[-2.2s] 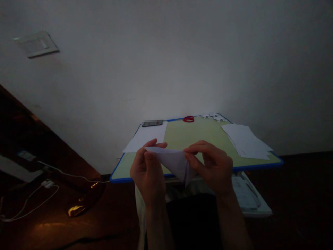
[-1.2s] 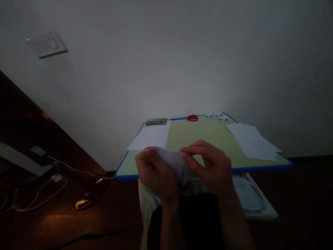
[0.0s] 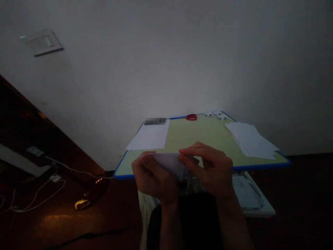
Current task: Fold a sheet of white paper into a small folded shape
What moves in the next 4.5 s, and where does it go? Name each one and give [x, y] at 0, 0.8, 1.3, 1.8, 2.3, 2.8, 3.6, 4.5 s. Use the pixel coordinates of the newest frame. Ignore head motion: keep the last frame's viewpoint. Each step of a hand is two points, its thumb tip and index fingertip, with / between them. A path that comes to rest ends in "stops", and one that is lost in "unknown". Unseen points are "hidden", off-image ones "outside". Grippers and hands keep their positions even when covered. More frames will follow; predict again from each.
folded white paper: [173, 163] [177, 165] [175, 165] [177, 163] [178, 153] [181, 153] [183, 165] [183, 147]
left hand: [141, 155]/[153, 157] [145, 158]/[159, 160] [140, 154]/[150, 155] [143, 152]/[153, 152] [175, 148]/[174, 157] [171, 148]/[169, 169] [155, 145]/[160, 147] [181, 152]/[178, 170]
right hand: [180, 158]/[178, 153] [176, 158]/[176, 162] [183, 169]/[180, 153] [183, 152]/[185, 157] [189, 147]/[190, 152] [192, 144]/[191, 149] [188, 152]/[189, 157] [196, 141]/[195, 146]

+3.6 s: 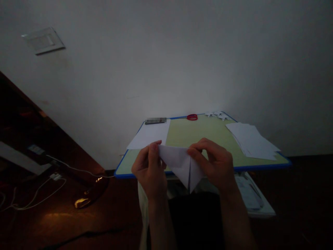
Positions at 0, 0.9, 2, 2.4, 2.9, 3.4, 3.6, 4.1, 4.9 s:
folded white paper: [182, 163] [183, 145] [188, 142] [191, 142] [195, 139] [194, 139] [196, 136] [195, 130] [195, 150]
left hand: [155, 142]/[159, 146] [181, 150]/[178, 168] [186, 162]/[184, 175] [180, 157]/[183, 171] [185, 165]/[184, 170] [185, 164]/[183, 173] [182, 158]/[182, 170] [181, 143]/[180, 150] [184, 150]/[184, 155]
right hand: [188, 150]/[189, 155] [196, 139]/[195, 144] [203, 136]/[201, 142] [207, 135]/[204, 141] [210, 134]/[208, 139] [210, 134]/[208, 139] [211, 133]/[209, 138] [209, 133]/[208, 138] [204, 150]/[200, 146]

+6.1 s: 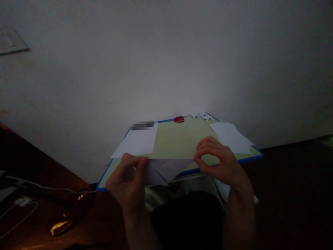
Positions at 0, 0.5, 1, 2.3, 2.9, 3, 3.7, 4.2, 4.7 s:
folded white paper: [164, 169] [162, 162] [164, 162] [178, 149] [178, 149] [178, 149] [168, 152] [173, 145] [176, 154]
left hand: [148, 158]/[147, 162] [145, 150]/[142, 154] [152, 150]/[150, 150] [165, 150]/[165, 164] [168, 151]/[166, 166] [170, 151]/[167, 167] [163, 146]/[162, 165] [173, 155]/[173, 155] [170, 154]/[171, 158]
right hand: [195, 158]/[197, 163] [186, 171]/[186, 138] [179, 169]/[172, 151] [181, 145]/[191, 127] [177, 144]/[182, 140] [178, 144]/[182, 141] [176, 149]/[164, 140] [177, 145]/[182, 127] [178, 160]/[183, 141]

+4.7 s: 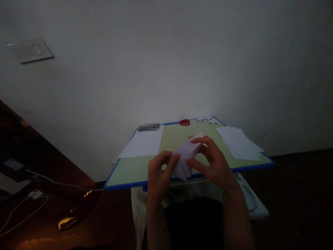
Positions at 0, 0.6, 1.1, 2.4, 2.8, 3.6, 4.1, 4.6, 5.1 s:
folded white paper: [185, 156] [181, 170] [179, 174] [182, 167] [177, 155] [179, 154] [179, 154] [180, 154] [184, 157]
left hand: [178, 155]/[179, 160] [167, 154]/[168, 159] [169, 156]/[168, 161] [180, 157]/[179, 158] [170, 150]/[168, 150] [171, 151]/[170, 150] [172, 151]/[172, 150] [172, 151]/[172, 151] [175, 153]/[175, 153]
right hand: [187, 161]/[191, 143] [191, 175]/[187, 179] [189, 190]/[186, 186] [180, 160]/[180, 150] [184, 156]/[194, 128] [182, 155]/[189, 129] [182, 155]/[189, 129] [181, 156]/[188, 129] [188, 148]/[189, 148]

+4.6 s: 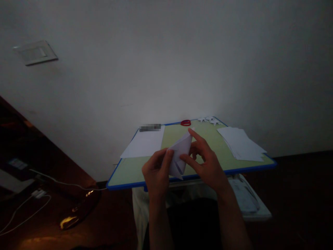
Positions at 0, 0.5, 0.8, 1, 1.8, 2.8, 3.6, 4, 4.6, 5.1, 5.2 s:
folded white paper: [180, 154] [184, 157] [183, 163] [182, 173] [181, 173] [182, 172] [181, 175] [181, 174] [183, 169] stops
left hand: [172, 151]/[172, 151] [175, 153]/[175, 153] [174, 155]/[176, 156] [176, 165]/[178, 168] [174, 163]/[177, 167] [172, 164]/[175, 165] [172, 165]/[176, 170] [172, 164]/[176, 169] [172, 160]/[175, 163] stops
right hand: [180, 156]/[188, 129] [188, 148]/[189, 148] [194, 157]/[199, 145] [199, 173]/[204, 168] [200, 164]/[207, 163] [200, 163]/[202, 155] [201, 170]/[210, 168] [201, 164]/[205, 149] [209, 149]/[204, 135] [186, 164]/[185, 156] [187, 163]/[187, 158]

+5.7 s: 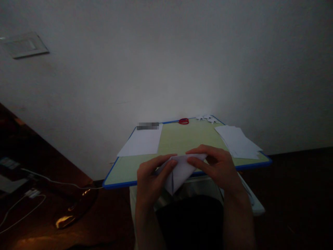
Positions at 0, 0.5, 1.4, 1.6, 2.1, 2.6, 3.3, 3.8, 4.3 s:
folded white paper: [181, 170] [180, 170] [179, 166] [180, 164] [178, 155] [184, 157] [182, 154] [172, 149] [160, 149]
left hand: [173, 161]/[176, 157] [172, 159]/[176, 161] [169, 157]/[171, 159] [169, 156]/[171, 157] [166, 149]/[167, 151] [172, 151]/[173, 154] [170, 150]/[171, 152] [158, 149]/[159, 150] [146, 151]/[147, 151]
right hand: [187, 159]/[186, 157] [186, 159]/[187, 142] [194, 152]/[195, 153] [200, 141]/[199, 155] [183, 145]/[186, 159] [195, 139]/[194, 149] [193, 140]/[193, 152] [172, 154]/[176, 159] [164, 158]/[172, 168]

